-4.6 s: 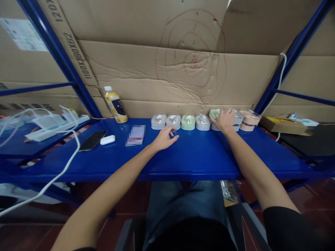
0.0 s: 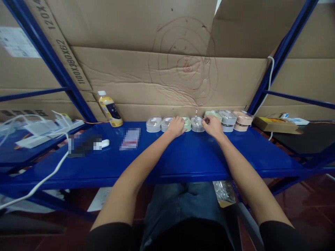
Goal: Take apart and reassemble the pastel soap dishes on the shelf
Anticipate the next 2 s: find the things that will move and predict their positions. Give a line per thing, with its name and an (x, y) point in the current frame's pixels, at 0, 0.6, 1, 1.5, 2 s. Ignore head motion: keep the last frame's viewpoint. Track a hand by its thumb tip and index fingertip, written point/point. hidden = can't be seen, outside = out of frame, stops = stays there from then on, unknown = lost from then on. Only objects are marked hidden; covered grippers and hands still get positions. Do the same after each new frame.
grey soap dish body: (167, 125) (176, 139) (182, 141) (181, 135) (182, 142)
clear soap dish lid: (167, 121) (176, 135) (182, 137) (197, 123) (198, 123)
cream scalloped soap dish base: hidden (177, 145) (183, 149) stops
left hand: (186, 129)/(183, 123) (177, 149)/(176, 140) (181, 151)/(179, 128) (175, 138)/(178, 138) (179, 148)/(180, 143)
right hand: (203, 121)/(202, 122) (188, 134)/(188, 126) (182, 148)/(179, 132) (194, 127)/(196, 121) (193, 126)/(194, 121)

